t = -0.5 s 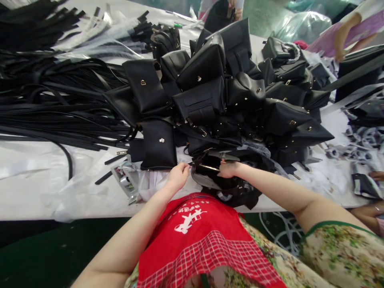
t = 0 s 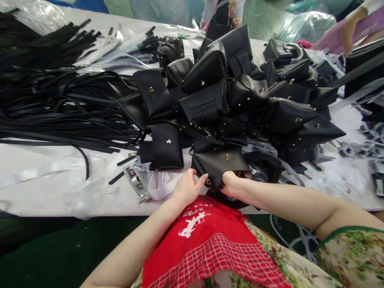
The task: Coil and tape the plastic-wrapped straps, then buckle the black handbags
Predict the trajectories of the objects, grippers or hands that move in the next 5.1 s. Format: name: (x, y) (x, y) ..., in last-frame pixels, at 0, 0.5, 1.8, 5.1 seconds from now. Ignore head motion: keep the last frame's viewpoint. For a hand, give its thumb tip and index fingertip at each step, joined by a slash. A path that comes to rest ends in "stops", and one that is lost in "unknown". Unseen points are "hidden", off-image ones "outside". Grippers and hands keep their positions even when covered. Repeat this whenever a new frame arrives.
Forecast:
black leather handbag: (221, 166) (210, 163) (215, 171) (333, 79)
left hand: (206, 176)/(197, 175) (193, 179)/(186, 168) (191, 181)/(189, 182) (179, 172)/(183, 170)

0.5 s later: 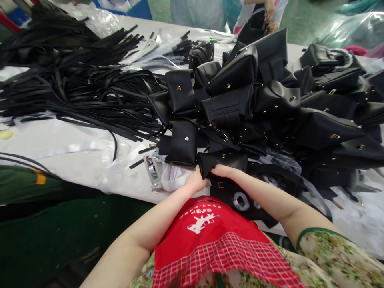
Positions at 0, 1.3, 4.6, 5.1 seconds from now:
black leather handbag: (222, 166) (227, 176) outside outside
black leather handbag: (277, 102) (277, 102) (277, 102) (288, 107)
left hand: (205, 178)/(199, 167) (202, 180)/(200, 180) (193, 169)/(196, 167) (199, 162)/(200, 164)
right hand: (206, 168)/(207, 168) (203, 180)/(203, 180) (292, 110)/(299, 102) (292, 90)/(300, 99)

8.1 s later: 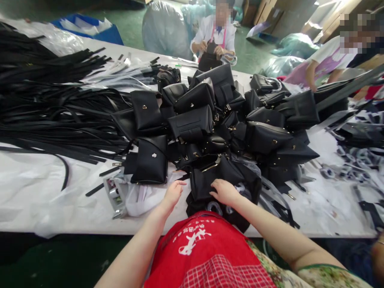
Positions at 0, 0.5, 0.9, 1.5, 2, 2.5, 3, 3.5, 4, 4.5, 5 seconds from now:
black leather handbag: (213, 178) (210, 178) (212, 181) (207, 195) (208, 190) (212, 192) (213, 190) (214, 190) (215, 192) stops
left hand: (183, 187)/(186, 184) (178, 186)/(180, 186) (181, 182)/(184, 185) (193, 179)/(187, 166) (198, 200)/(204, 190) (202, 211)/(200, 206) (201, 213)/(204, 204) (201, 219)/(205, 213) (197, 196)/(197, 198) (200, 197)/(202, 196) unknown
right hand: (211, 193)/(212, 190) (215, 154)/(213, 151) (215, 159)/(218, 155) (224, 193)/(220, 189) (210, 185)/(207, 206) (208, 189)/(207, 205) (209, 188)/(206, 203) (207, 189)/(206, 204) (205, 194)/(202, 209) (205, 194)/(205, 211) (199, 199)/(198, 212)

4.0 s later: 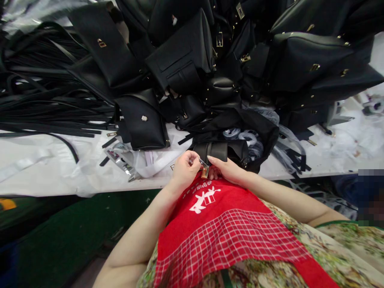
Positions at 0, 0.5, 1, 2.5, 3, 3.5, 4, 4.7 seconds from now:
black leather handbag: (220, 154) (221, 152) (221, 154) hidden (227, 134) (225, 136) (219, 149) (212, 150)
right hand: (208, 157)/(206, 171) (208, 158)/(209, 174) (200, 163)/(202, 174) unknown

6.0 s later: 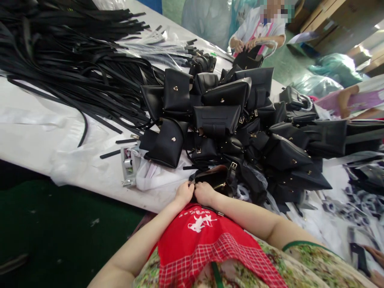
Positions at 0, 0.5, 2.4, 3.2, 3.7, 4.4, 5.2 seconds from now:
black leather handbag: (213, 184) (213, 191) (362, 129) (319, 138) stops
black leather handbag: (233, 146) (233, 146) (233, 146) (244, 158) (222, 186) (220, 193) (222, 193)
left hand: (191, 184)/(193, 186) (189, 183)/(190, 185) (168, 171)/(171, 174) (173, 173)/(173, 173) (185, 178)/(186, 178) (214, 197)/(215, 193) (217, 198)/(212, 200)
right hand: (195, 194)/(195, 194) (199, 190)/(194, 187) (247, 140)/(253, 138) (271, 166)/(272, 170) (235, 201)/(232, 197) (220, 190)/(224, 196) (227, 180)/(225, 184)

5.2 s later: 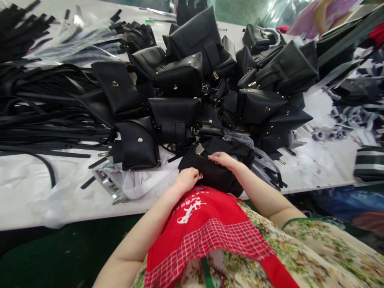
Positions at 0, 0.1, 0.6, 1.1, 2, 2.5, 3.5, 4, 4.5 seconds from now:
black leather handbag: (209, 170) (209, 170) (209, 167) (202, 168) (211, 169) (207, 169) (205, 169) (199, 150) (209, 150)
left hand: (202, 177)/(198, 181) (201, 177)/(199, 181) (193, 173)/(184, 179) (185, 175)/(190, 175) (203, 197)/(206, 195) (203, 198)/(202, 200) (188, 191)/(186, 196) (181, 181)/(178, 191) (179, 176)/(176, 187)
right hand: (208, 156)/(209, 161) (211, 150)/(209, 156) (232, 144)/(216, 147) (212, 157)/(207, 160) (204, 181)/(207, 200) (201, 186)/(207, 203) (209, 175)/(209, 191) (208, 153)/(209, 148) (216, 148)/(225, 154)

